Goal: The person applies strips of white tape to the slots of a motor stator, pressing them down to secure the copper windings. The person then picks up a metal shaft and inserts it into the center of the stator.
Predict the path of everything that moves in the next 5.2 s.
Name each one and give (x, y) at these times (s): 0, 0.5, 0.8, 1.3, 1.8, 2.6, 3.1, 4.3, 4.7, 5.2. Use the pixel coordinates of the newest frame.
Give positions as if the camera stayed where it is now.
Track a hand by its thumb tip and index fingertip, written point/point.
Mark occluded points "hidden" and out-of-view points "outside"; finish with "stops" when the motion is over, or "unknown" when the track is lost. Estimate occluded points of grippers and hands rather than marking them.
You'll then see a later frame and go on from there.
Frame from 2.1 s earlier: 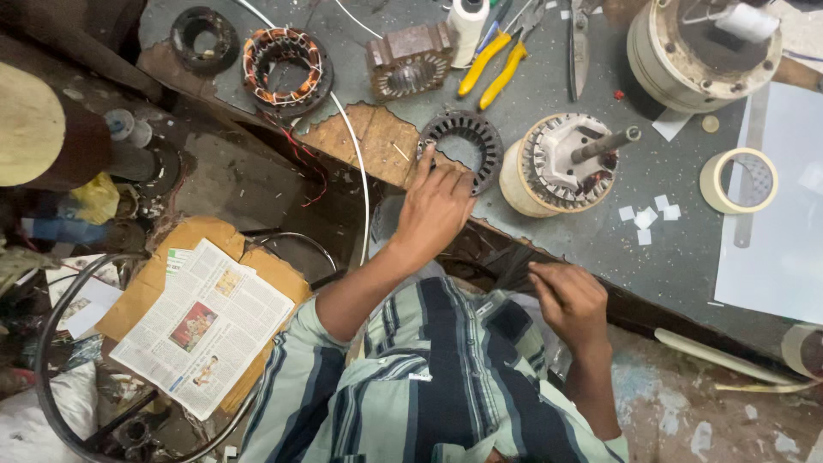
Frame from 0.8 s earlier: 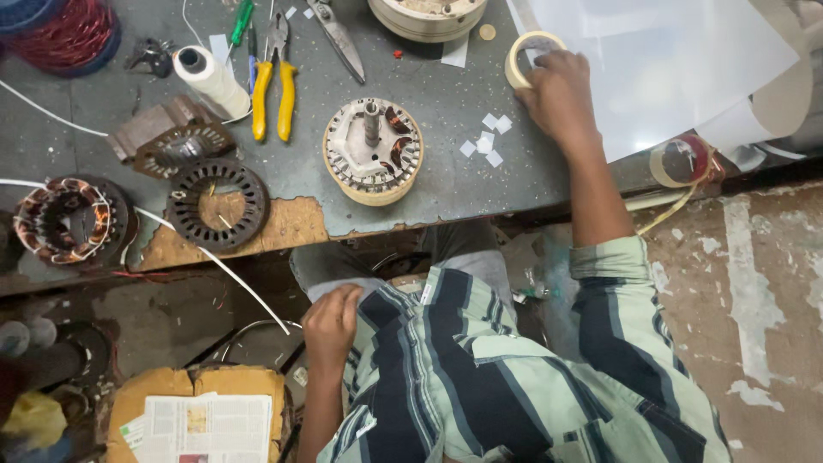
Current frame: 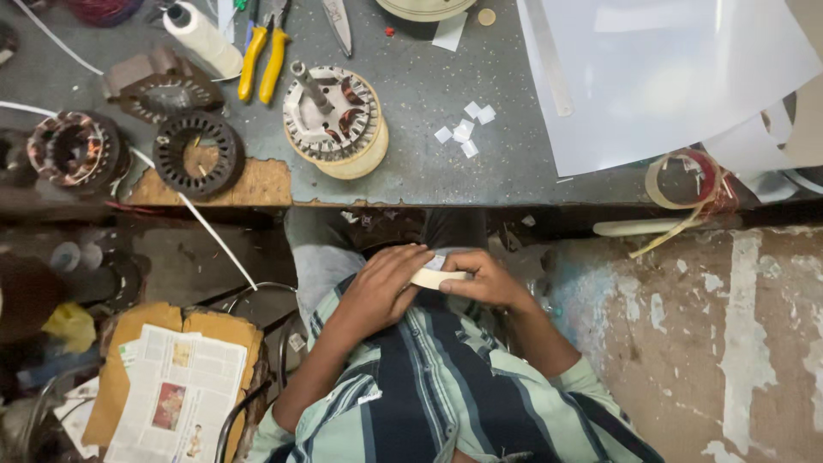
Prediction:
masking tape roll: (437, 275) (420, 277) (382, 258) (344, 237) (333, 238) (343, 227) (348, 220) (366, 208) (368, 203) (376, 196)
left hand: (412, 284)/(427, 252) (399, 279)/(402, 256) (373, 257)/(384, 229) (343, 244)/(348, 222) (341, 245)/(345, 220) (356, 240)/(359, 221) (358, 253)/(361, 219) (379, 249)/(367, 220) (368, 238)/(372, 219) (375, 231)/(373, 209)
right hand: (445, 288)/(448, 286) (442, 294)/(435, 284) (421, 281)/(412, 279) (381, 262)/(368, 258) (385, 268)/(373, 260) (392, 269)/(376, 268) (402, 261)/(392, 264) (389, 259)/(393, 247) (390, 250)/(394, 238) (394, 242)/(398, 230)

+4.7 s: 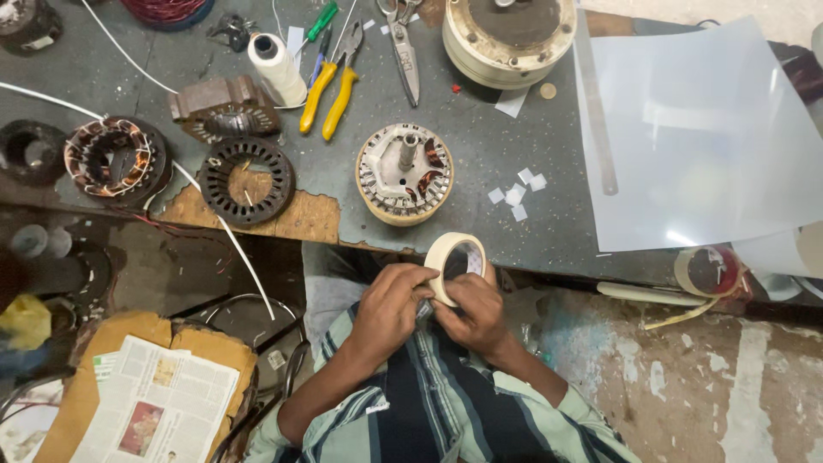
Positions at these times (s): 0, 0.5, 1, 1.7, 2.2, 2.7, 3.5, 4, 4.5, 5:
masking tape roll: (455, 265) (468, 259) (471, 254) (476, 250) (480, 237) (535, 249) (581, 208) (585, 155) (569, 106) (555, 144)
motor stator with metal shaft: (405, 168) (405, 168) (405, 168) (405, 168) (405, 168) (405, 168) (405, 168) (405, 168) (419, 161) (419, 186)
tape-wrapped round stator base: (403, 217) (403, 217) (403, 217) (403, 217) (403, 217) (403, 217) (403, 217) (403, 217) (417, 209) (417, 233)
left hand: (419, 289)/(430, 272) (429, 282)/(433, 262) (444, 282)/(437, 255) (436, 274)/(434, 255) (445, 285)/(435, 237) (341, 246)/(304, 228) (386, 202)/(372, 197) (387, 201)/(335, 169) (371, 195)/(366, 173) (377, 193)/(379, 154)
right hand: (435, 301)/(442, 290) (442, 294)/(449, 282) (444, 286)/(455, 274) (442, 288)/(456, 274) (453, 274)/(461, 257) (518, 265)/(531, 258) (555, 236)/(567, 227) (552, 188)/(563, 181) (533, 138)/(548, 136) (525, 181)/(544, 167)

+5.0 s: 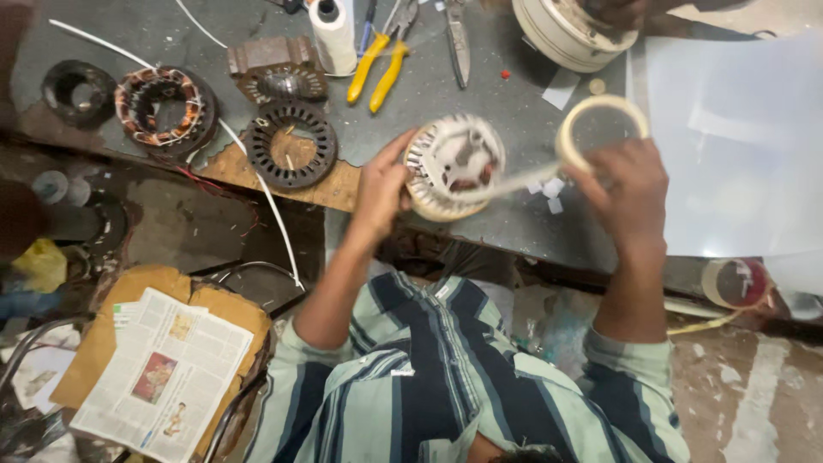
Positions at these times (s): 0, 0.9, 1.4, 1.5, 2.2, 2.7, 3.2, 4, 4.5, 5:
masking tape roll: (603, 134) (561, 241) (602, 192) (599, 177) (559, 104) (566, 102) (532, 119) (523, 188) (503, 220) (540, 190)
motor stator with metal shaft: (457, 162) (445, 170) (442, 172) (444, 171) (447, 170) (448, 168) (444, 168) (433, 165) stops
tape-wrapped round stator base: (447, 211) (439, 180) (436, 181) (437, 181) (436, 176) (439, 174) (437, 183) (430, 173) stops
left hand: (411, 166)/(416, 127) (438, 240)/(425, 202) (431, 224)/(424, 204) (431, 223)/(424, 204) (483, 246)/(470, 211) (463, 226)/(466, 206) (411, 200)/(385, 155) (417, 227)/(421, 210) (420, 234)/(418, 207) (431, 229)/(425, 205)
right hand: (566, 169)/(587, 157) (536, 297)/(544, 274) (566, 230)/(586, 220) (563, 214)/(584, 207) (534, 153)/(548, 145) (519, 156)/(542, 136) (503, 165)/(518, 152) (497, 232)/(513, 220) (485, 272)/(496, 252) (508, 233)/(521, 217)

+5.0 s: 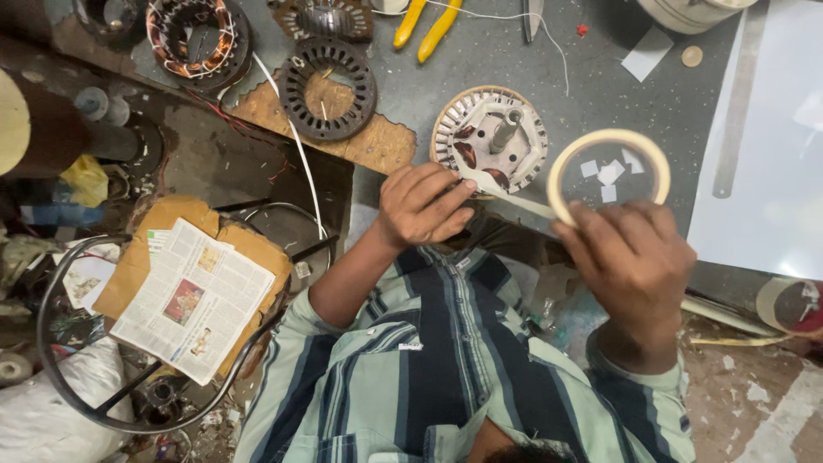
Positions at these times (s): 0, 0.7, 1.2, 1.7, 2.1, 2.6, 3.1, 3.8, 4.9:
masking tape roll: (608, 181) (611, 131) (606, 137) (595, 158) (589, 160) (686, 189) stops
motor stator with metal shaft: (490, 140) (502, 140) (502, 137) (506, 140) (505, 136) (505, 133) (503, 128) (498, 136) (499, 136)
tape-wrapped round stator base: (486, 147) (502, 149) (508, 141) (512, 143) (510, 141) (543, 182) (506, 196) stops
left hand: (472, 207)/(471, 181) (517, 207)/(524, 190) (529, 191)/(529, 169) (529, 194)/(530, 179) (521, 188)/(526, 182) (521, 184)/(519, 171) (500, 187)/(498, 155) (475, 174)/(472, 167) (476, 176)/(465, 164)
right hand: (558, 223)/(576, 207) (567, 175)/(583, 168) (571, 186)/(576, 167) (539, 193)/(558, 184) (572, 193)/(581, 191) (601, 194)/(611, 181) (534, 171)/(539, 164) (532, 173)/(536, 163) (533, 182)/(540, 173)

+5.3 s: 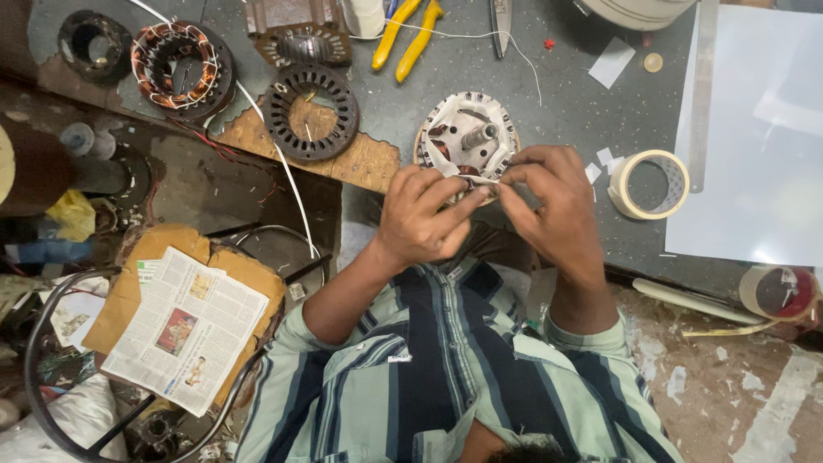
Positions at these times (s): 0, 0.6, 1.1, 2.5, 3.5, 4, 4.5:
tape-wrapped round stator base: (476, 198) (476, 198) (476, 198) (476, 198) (476, 198) (476, 198) (498, 187)
left hand: (465, 209)/(479, 187) (488, 216)/(485, 190) (452, 186)/(443, 173) (469, 183)/(466, 167) (459, 191)/(475, 167) (447, 183)/(469, 164) (476, 194)/(474, 172)
right hand: (505, 189)/(511, 181) (500, 170)/(519, 157) (480, 179)/(503, 170) (477, 175)/(504, 168) (477, 175)/(505, 167) (475, 180)/(482, 168) (534, 164)/(524, 149)

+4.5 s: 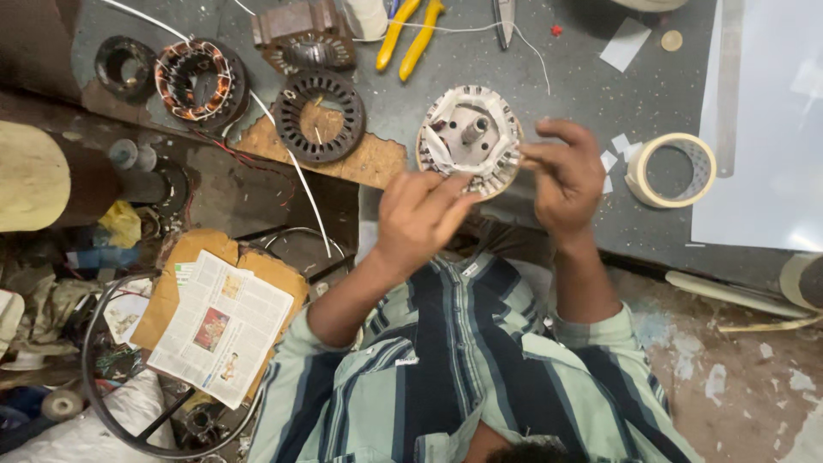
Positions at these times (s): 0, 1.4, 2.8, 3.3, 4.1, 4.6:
motor stator with metal shaft: (469, 139) (477, 152) (475, 164) (471, 161) (488, 160) (489, 156)
tape-wrapped round stator base: (484, 190) (485, 182) (485, 182) (482, 168) stops
left hand: (470, 195)/(466, 173) (459, 190)/(448, 176) (454, 209)/(465, 189) (411, 170)/(408, 148) (441, 208)/(462, 180) (445, 202)/(468, 180)
right hand: (535, 157)/(521, 144) (490, 188)/(492, 165) (469, 204)/(476, 190) (507, 194)/(531, 158) (469, 205)/(480, 187) (472, 199)/(479, 185)

